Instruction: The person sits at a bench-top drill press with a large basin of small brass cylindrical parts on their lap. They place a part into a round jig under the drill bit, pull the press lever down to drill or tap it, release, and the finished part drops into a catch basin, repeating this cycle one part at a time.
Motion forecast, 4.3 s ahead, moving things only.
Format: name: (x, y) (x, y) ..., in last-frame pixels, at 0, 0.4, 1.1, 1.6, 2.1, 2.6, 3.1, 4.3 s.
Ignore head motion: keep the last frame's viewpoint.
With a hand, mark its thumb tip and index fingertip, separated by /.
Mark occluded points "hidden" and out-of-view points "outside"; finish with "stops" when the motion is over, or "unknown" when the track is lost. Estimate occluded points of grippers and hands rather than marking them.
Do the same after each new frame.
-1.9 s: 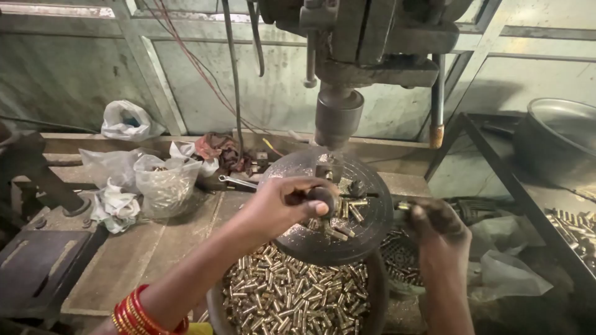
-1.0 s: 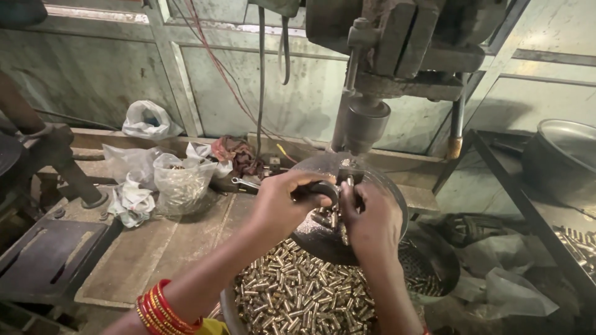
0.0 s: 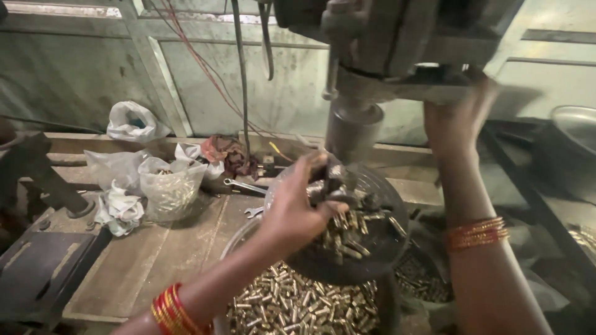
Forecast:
dark metal ring: (332, 191) (337, 193) (319, 229) (305, 242) (306, 276) (311, 332) hidden hidden
small bunch of brass parts: (350, 233) (350, 233) (353, 236) (331, 241) (331, 271) hidden hidden hidden
left hand: (345, 207)/(322, 150) (352, 207)/(322, 167) (325, 239)/(328, 220) (318, 247)/(320, 233) (316, 293)/(319, 275) outside/(321, 328) outside outside
right hand: (433, 82)/(462, 58) (454, 59)/(448, 53) (379, 237)/(372, 214) (344, 238)/(330, 221) (331, 277)/(327, 256) (340, 332)/(334, 315) (374, 333)/(373, 312) (423, 193)/(418, 189)

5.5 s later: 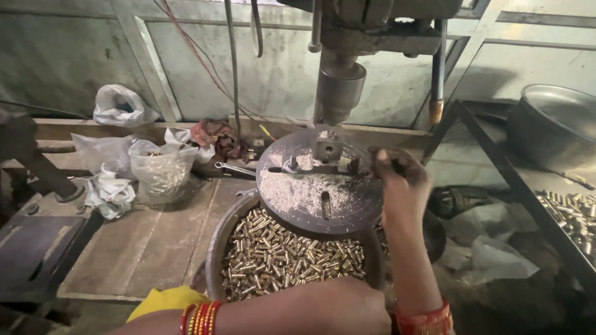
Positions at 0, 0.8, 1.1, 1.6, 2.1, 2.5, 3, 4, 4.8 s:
long thin stick: hidden (370, 240) (374, 232) (396, 241) (392, 237) (389, 244) (408, 233) (389, 208) (423, 201)
left hand: outside/(373, 334) outside/(369, 334) outside outside outside outside outside (311, 272)/(309, 269) (306, 290)/(308, 289)
right hand: (378, 158)/(376, 151) (339, 170)/(341, 163) (341, 168)/(344, 163) (346, 165)/(348, 159) (341, 162)/(343, 156) (337, 161)/(341, 153) (342, 158)/(345, 152) (343, 156)/(346, 150) (439, 222)/(439, 210)

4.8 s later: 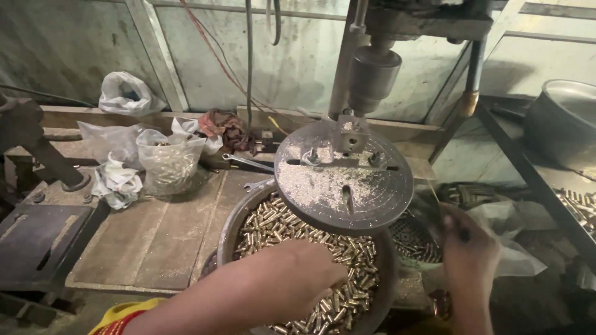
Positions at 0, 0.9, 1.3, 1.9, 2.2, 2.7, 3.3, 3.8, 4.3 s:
left hand: (321, 289)/(323, 288) (334, 310)/(342, 302) (331, 311)/(343, 306) (312, 303)/(331, 300) (296, 300)/(317, 294) (288, 313)/(304, 301) (286, 330)/(309, 308) outside/(306, 317) outside/(306, 334)
right hand: (452, 220)/(452, 207) (414, 152)/(405, 139) (495, 197)/(480, 188) (372, 274)/(368, 261) (374, 300)/(389, 281) (381, 304)/(401, 282) (381, 302)/(397, 278) (379, 303)/(396, 280) (381, 303)/(393, 280)

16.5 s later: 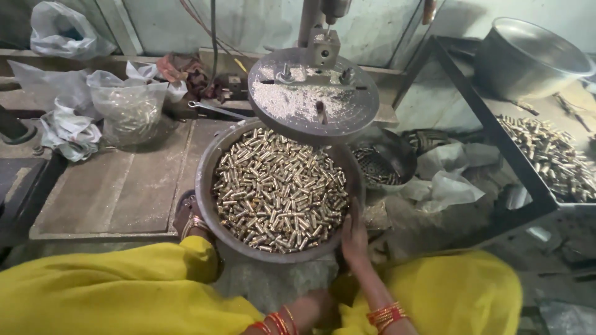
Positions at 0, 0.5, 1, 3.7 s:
right hand: (349, 215)/(355, 197) (376, 223)/(380, 216) (356, 231)/(359, 228) (393, 231)/(394, 218)

